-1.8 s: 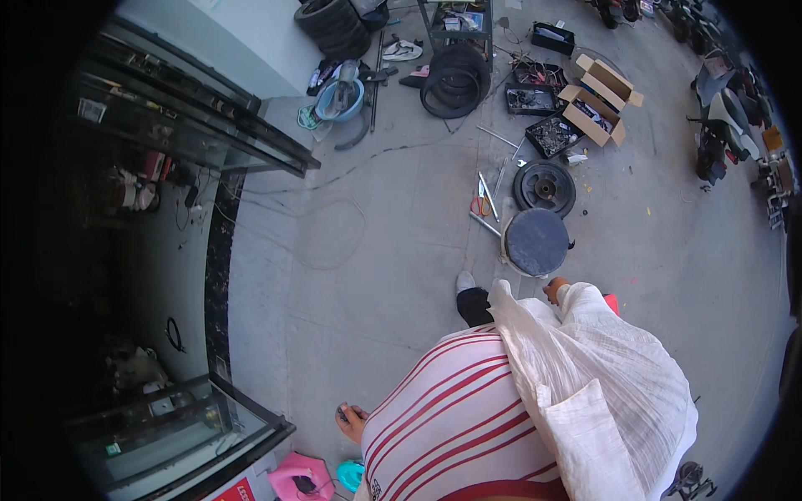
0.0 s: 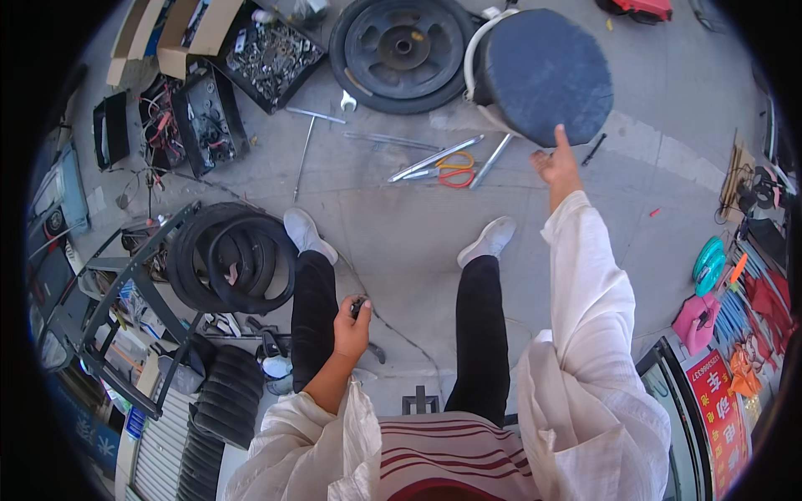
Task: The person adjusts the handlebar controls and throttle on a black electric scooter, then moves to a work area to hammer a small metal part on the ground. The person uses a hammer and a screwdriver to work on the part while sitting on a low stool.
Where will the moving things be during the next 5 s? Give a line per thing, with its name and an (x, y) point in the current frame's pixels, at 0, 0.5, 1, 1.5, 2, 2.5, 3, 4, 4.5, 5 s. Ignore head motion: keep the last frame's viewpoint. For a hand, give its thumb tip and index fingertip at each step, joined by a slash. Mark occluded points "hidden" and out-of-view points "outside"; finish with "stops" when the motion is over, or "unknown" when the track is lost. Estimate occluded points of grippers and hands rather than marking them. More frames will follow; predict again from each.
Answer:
round black stool with white wheeled base: (545, 78) (555, 87) (361, 259) (380, 295) (396, 305) hidden hidden hidden hidden hidden
small black brake lever: (357, 308) (321, 281) (312, 287) (263, 274) (266, 278) (297, 275) (279, 300) (252, 316) (254, 307) (307, 309)
curved black bracket: hidden hidden (522, 198) (522, 198) (522, 198) (438, 149) (394, 226) (60, 213) hidden hidden
left hand: (370, 305)/(368, 303) (330, 272)/(333, 273) (301, 258)/(307, 259) (225, 247)/(235, 241) (226, 257)/(235, 253) (260, 242)/(268, 238) (240, 272)/(249, 266) (210, 298)/(217, 291) (207, 295)/(212, 287) (227, 340)/(222, 320)
right hand: (560, 127)/(547, 140) (604, 109)/(611, 105) (431, 287)/(438, 266) (396, 319)/(397, 305) (485, 196)/(491, 198) (434, 170)/(442, 166) (390, 221)/(395, 218) (82, 185)/(83, 160) (244, 305)/(243, 289) (318, 322)/(328, 316)

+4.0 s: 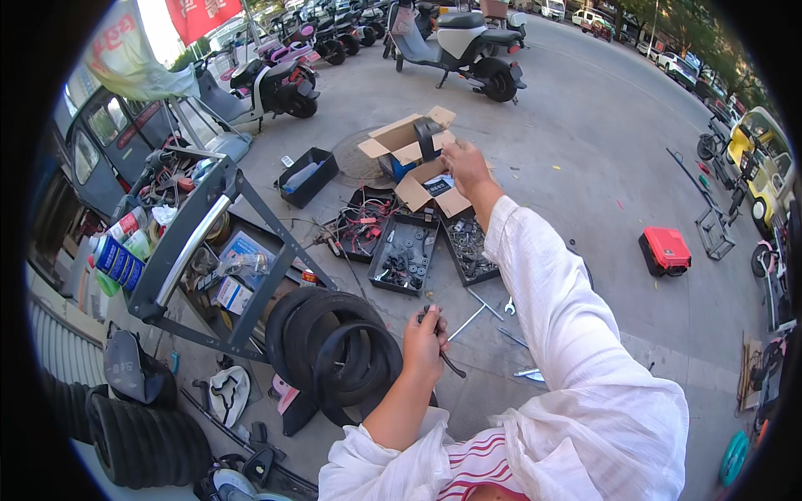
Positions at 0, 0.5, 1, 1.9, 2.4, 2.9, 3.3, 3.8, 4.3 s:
small black brake lever: (442, 354) (455, 344) (516, 357) (540, 374) (555, 372) (563, 372) (557, 368) (557, 369) (561, 379)
left hand: (430, 307)/(435, 310) (439, 300)/(445, 300) (450, 329)/(454, 316) (264, 352)/(267, 348) (311, 384)/(300, 379) (326, 387)/(308, 382) (322, 371)/(314, 368) (239, 306)/(236, 301) (148, 208)/(146, 205)
right hand: (436, 155)/(436, 151) (457, 334)/(448, 331) (514, 379)/(516, 384) (541, 391)/(540, 397) (556, 384)/(554, 391) (561, 383)/(558, 391) (555, 379)/(550, 384) (555, 380)/(554, 387) (558, 390)/(558, 390)

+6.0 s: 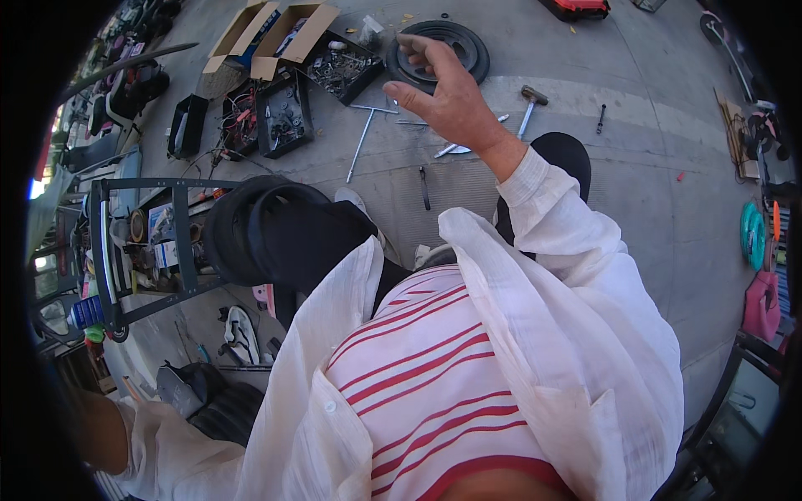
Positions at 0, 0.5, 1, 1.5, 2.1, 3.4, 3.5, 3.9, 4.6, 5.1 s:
small black brake lever: (424, 188) (424, 188) (424, 188) (413, 140) (409, 173) (410, 176) (410, 176) (403, 172) stops
green-handled screwdriver: hidden (504, 57) (498, 68) (500, 63) (497, 64) (485, 68) (483, 69) (450, 79) (358, 77) (375, 74)
right hand: (395, 96)/(410, 55) (463, 63)/(461, 55) (478, 72)/(482, 71) (492, 61)/(493, 62) (484, 66)/(489, 67) (467, 69)/(472, 73) (464, 71)/(467, 76) (425, 85)/(433, 87) (526, 139)/(542, 145) (527, 142)/(543, 145)

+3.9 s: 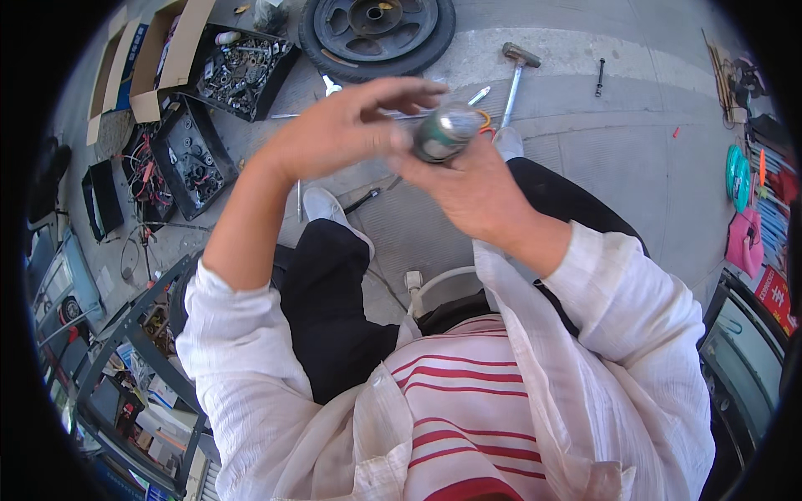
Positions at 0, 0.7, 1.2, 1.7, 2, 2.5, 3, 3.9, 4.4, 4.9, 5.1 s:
green-handled screwdriver: (437, 138) (257, 155) (284, 128) (302, 126) (315, 141) (335, 149) (325, 166) (327, 185) (342, 196) (311, 182) (313, 172)
hammer with metal handle: (514, 81) (516, 87) (519, 88) (519, 86) (520, 76) (524, 60) (479, 203) (258, 312) (339, 267) (360, 276) (388, 227)
left hand: (412, 126)/(424, 88) (293, 146)/(281, 145) (317, 124)/(305, 126) (336, 128)/(326, 125) (351, 142)/(341, 133) (363, 150)/(357, 142) (348, 160)/(340, 146) (352, 189)/(347, 181) (359, 202)/(354, 186) (344, 181)/(330, 166) (343, 173)/(334, 160)
right hand: (394, 170)/(404, 154) (507, 110)/(526, 114) (507, 112)/(525, 112) (506, 112)/(525, 110) (510, 92)/(512, 99) (521, 77)/(518, 98) (485, 177)/(490, 189) (355, 302)/(389, 265) (404, 257)/(437, 229) (434, 277)/(456, 256) (444, 249)/(467, 230)

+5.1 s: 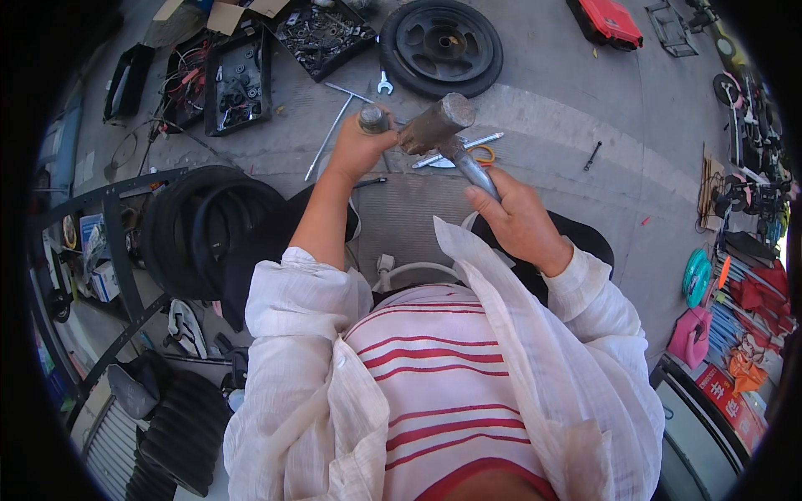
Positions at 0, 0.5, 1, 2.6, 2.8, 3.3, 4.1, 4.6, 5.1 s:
green-handled screwdriver: (375, 124) (388, 108) (391, 106) (407, 143) (459, 206) (420, 137) (388, 107) (384, 107) (378, 109)
hammer with metal handle: (456, 149) (484, 128) (492, 131) (486, 112) (490, 119) (513, 119) stops
left hand: (396, 134)/(394, 123) (407, 122)/(403, 113) (408, 117)/(404, 111) (424, 160)/(422, 149) (466, 218)/(467, 204) (436, 134)/(426, 130) (411, 101)/(401, 100) (405, 97)/(394, 98) (399, 96)/(388, 101)
right hand: (468, 193)/(481, 193) (493, 161)/(501, 173) (499, 160)/(506, 173) (491, 142)/(500, 155) (496, 149)/(501, 162) (515, 143)/(513, 165) unknown

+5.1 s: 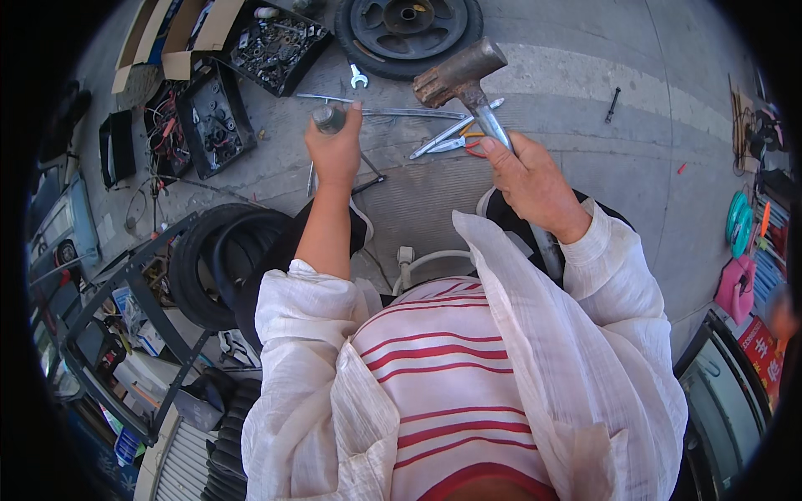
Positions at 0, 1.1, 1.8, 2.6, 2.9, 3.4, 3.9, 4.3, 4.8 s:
green-handled screwdriver: (337, 128) (342, 142) (375, 177) (376, 240) (388, 265) (432, 220) (348, 197) (356, 176) (351, 173)
hammer with metal handle: (481, 113) (398, 135) (413, 137) (498, 176) (488, 181) (492, 177) (492, 171) (487, 169) (485, 167)
left hand: (355, 106)/(346, 114) (362, 132)/(352, 134) (396, 169)/(383, 167) (397, 240)/(385, 228) (405, 262)/(392, 244) (449, 220)/(441, 204) (346, 186)/(334, 186) (376, 157)/(363, 157) (362, 148)/(351, 154)
right hand: (487, 142)/(497, 172) (418, 167)/(448, 158) (431, 220)/(465, 195) (494, 202)/(496, 213) (487, 209)/(489, 220) (489, 203)/(485, 219) (486, 195)/(484, 214) (483, 194)/(480, 216) (479, 191)/(476, 214)

